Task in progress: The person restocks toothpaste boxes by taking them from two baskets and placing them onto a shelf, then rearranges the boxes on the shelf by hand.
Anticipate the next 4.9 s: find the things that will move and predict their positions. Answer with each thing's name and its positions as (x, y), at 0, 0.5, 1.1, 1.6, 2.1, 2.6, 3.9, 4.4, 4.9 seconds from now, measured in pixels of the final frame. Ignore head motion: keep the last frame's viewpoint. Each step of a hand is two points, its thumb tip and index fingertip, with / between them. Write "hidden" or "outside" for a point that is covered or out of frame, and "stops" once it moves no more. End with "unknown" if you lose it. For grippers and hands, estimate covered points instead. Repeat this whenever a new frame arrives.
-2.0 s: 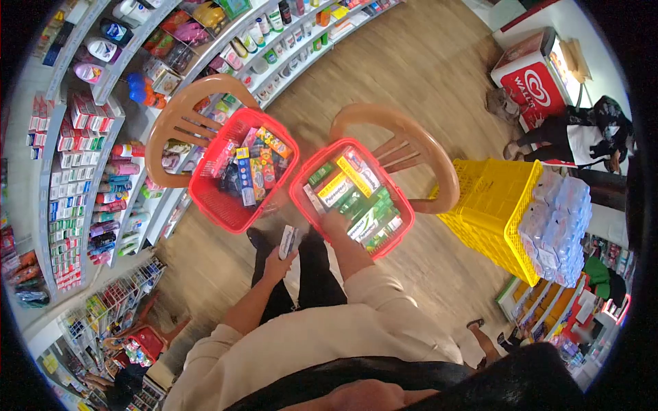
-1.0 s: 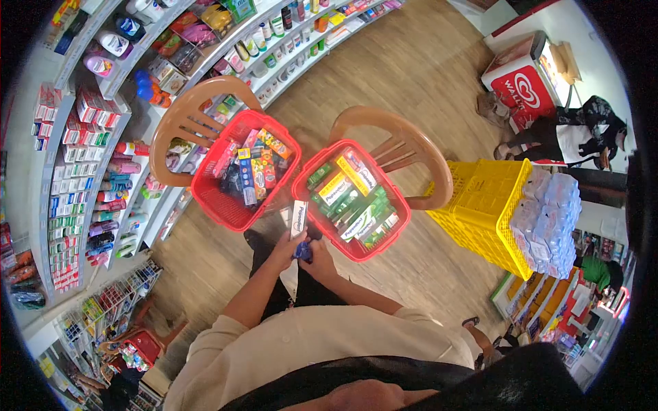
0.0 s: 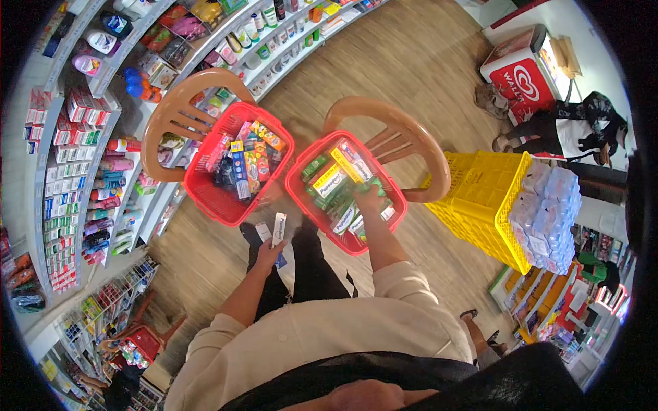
blue and white Pepsodent toothpaste box: (279, 231) (272, 234) (273, 238) (270, 236) (254, 232) (221, 244) (96, 278) (77, 278) (66, 266)
blue and white Pepsodent toothpaste box: (268, 240) (261, 243) (262, 246) (258, 245) (249, 245) (224, 260) (90, 270) (76, 260) (64, 240)
green and white Pepsodent toothpaste box: (350, 214) (358, 206) (356, 205) (356, 204) (352, 208) (354, 208) (81, 282) (69, 281) (59, 274)
left hand: (285, 239)/(283, 239) (279, 242)/(276, 242) (280, 247)/(276, 245) (277, 244)/(272, 240) (260, 238)/(263, 239) (228, 250)/(233, 247) (93, 277)/(95, 262) (77, 280)/(79, 258) (68, 271)/(70, 248)
right hand: (355, 190)/(373, 183) (366, 186)/(378, 184) (363, 221)/(372, 199) (360, 218)/(367, 199) (369, 223)/(363, 210) (362, 226)/(357, 211) (89, 277)/(92, 267) (69, 258)/(72, 255) (55, 223)/(52, 218)

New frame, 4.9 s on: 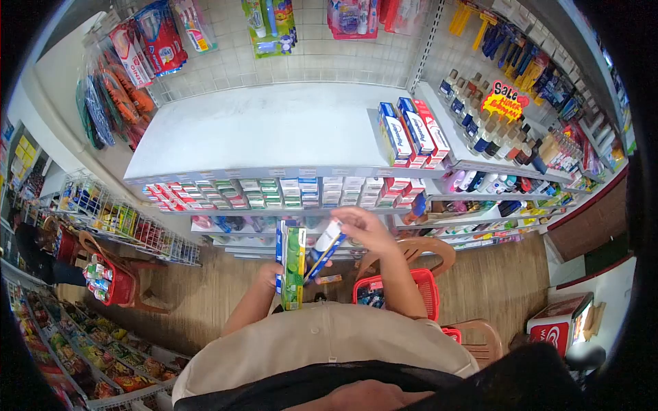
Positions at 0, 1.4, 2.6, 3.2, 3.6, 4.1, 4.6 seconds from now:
blue and white Pepsodent toothpaste box: (280, 255) (276, 248) (269, 252) (270, 248) (272, 247) (306, 248) (315, 245)
blue and white Pepsodent toothpaste box: (325, 248) (345, 223) (399, 104) (391, 116) (389, 118) (397, 128) (397, 128)
green and white Pepsodent toothpaste box: (294, 267) (301, 253) (286, 245) (288, 242) (291, 242) (323, 256) (333, 249)
left hand: (284, 267)/(314, 257) (299, 266)/(305, 234) (286, 250)/(285, 222) (287, 246)/(289, 224) (292, 244)/(293, 231) (322, 258)/(326, 248) (329, 247)/(336, 243)
right hand: (339, 228)/(331, 214) (357, 219)/(364, 196) (395, 113)/(406, 99) (397, 119)/(402, 118) (387, 118)/(394, 112) (323, 238)/(324, 217) (352, 235)/(360, 208)

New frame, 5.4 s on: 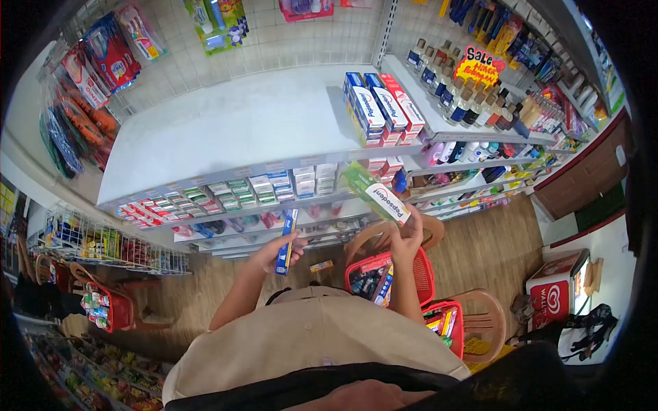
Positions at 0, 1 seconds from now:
blue and white Pepsodent toothpaste box: (286, 241) (286, 257)
left hand: (293, 230)/(303, 241) (292, 244)/(302, 254)
right hand: (390, 221)/(407, 201) (343, 174)/(356, 169)

